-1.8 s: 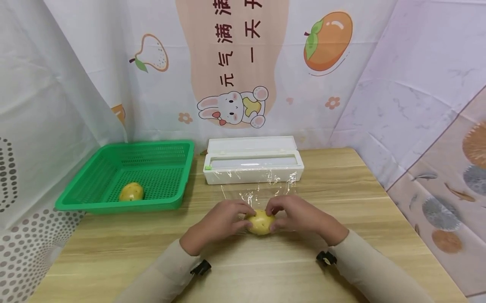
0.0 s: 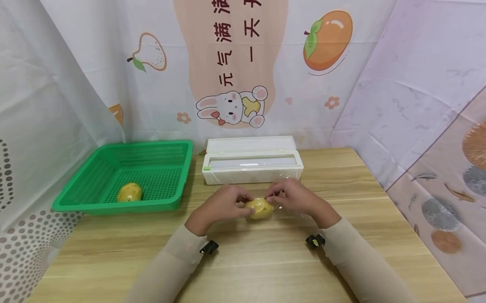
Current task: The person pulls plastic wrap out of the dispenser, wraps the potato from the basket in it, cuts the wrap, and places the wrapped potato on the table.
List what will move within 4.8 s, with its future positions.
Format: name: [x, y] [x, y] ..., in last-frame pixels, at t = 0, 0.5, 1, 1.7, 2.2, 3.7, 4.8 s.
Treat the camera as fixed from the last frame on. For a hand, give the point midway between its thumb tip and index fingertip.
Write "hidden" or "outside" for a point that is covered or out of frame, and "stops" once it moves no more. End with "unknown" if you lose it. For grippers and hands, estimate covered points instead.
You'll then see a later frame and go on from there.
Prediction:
yellow potato: [260, 208] [257, 204] [257, 199] [256, 194] stops
clear plastic wrap sheet: [259, 199] [257, 198] [250, 191] [252, 190] [253, 190] [251, 189] [221, 198]
left hand: [252, 208] [250, 207] [247, 197] [245, 195] [248, 196] [247, 191] [208, 171]
right hand: [264, 203] [261, 207] [261, 200] [258, 195] [259, 190] [263, 190] [227, 168]

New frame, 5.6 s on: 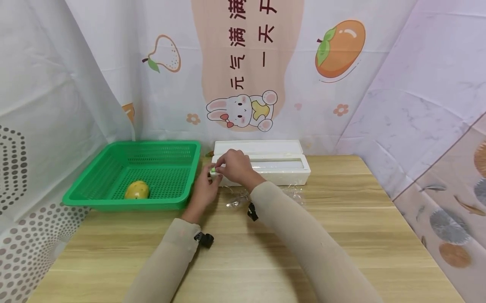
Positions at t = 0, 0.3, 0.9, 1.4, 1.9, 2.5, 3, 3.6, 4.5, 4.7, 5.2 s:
green slide cutter: [213, 170] [214, 170] [216, 169] [218, 169] [228, 171] [239, 170] [248, 170] [257, 170] [266, 170] [278, 169] [287, 169]
right hand: [212, 170] [210, 170] [215, 170] [218, 171] [224, 171] [237, 171] [246, 170] [255, 169] [266, 170] [277, 169] [287, 169]

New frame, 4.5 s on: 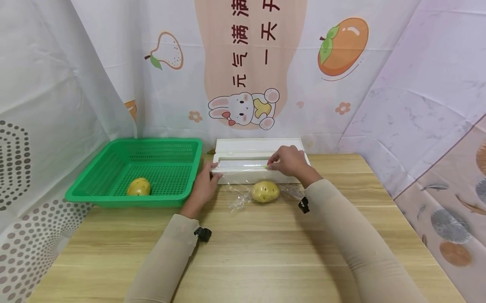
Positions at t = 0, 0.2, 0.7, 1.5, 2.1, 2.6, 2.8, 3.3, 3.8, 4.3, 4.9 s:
green slide cutter: [267, 168] [280, 167] [288, 167] [297, 167] [302, 167] [305, 166] [306, 166] [309, 167] hidden hidden [306, 168]
left hand: [216, 168] [216, 168] [216, 168] [217, 168] [216, 169] [216, 168] [217, 168] [217, 168] [217, 168] [217, 169] [217, 181]
right hand: [268, 168] [278, 167] [289, 167] [298, 167] [303, 167] [305, 167] [307, 167] [310, 167] [306, 166] [306, 164] [306, 176]

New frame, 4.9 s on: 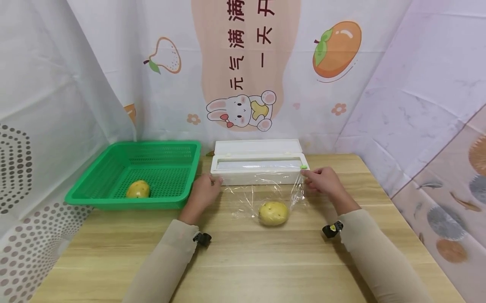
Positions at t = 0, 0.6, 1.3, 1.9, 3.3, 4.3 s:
clear plastic wrap sheet: [267, 195] [267, 199] [268, 201] [268, 201] [270, 207] [271, 216]
left hand: [215, 182] [218, 184] [221, 189] [224, 188] [221, 202] [220, 235]
right hand: [303, 176] [301, 182] [306, 189] [304, 192] [317, 205] [315, 228]

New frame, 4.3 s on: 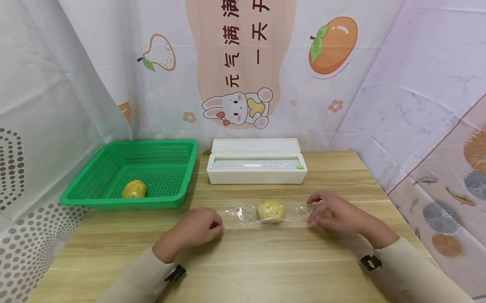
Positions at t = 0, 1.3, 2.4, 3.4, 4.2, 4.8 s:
yellow potato: [271, 211] [271, 211] [261, 214] [261, 211] [263, 219] [262, 220]
clear plastic wrap sheet: [268, 214] [269, 213] [261, 215] [261, 214] [263, 221] [262, 225]
left hand: [217, 233] [253, 224] [241, 221] [255, 228] [249, 228] [252, 235]
right hand: [312, 225] [281, 219] [274, 227] [275, 214] [275, 233] [271, 233]

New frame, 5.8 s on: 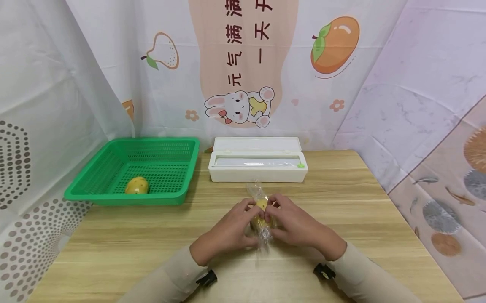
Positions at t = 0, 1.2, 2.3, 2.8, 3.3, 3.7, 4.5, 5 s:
left hand: [261, 234] [262, 225] [256, 209] [257, 215] [256, 214] [256, 218] [254, 218] [253, 225]
right hand: [269, 229] [263, 222] [266, 213] [262, 214] [262, 215] [262, 217] [265, 218] [269, 218]

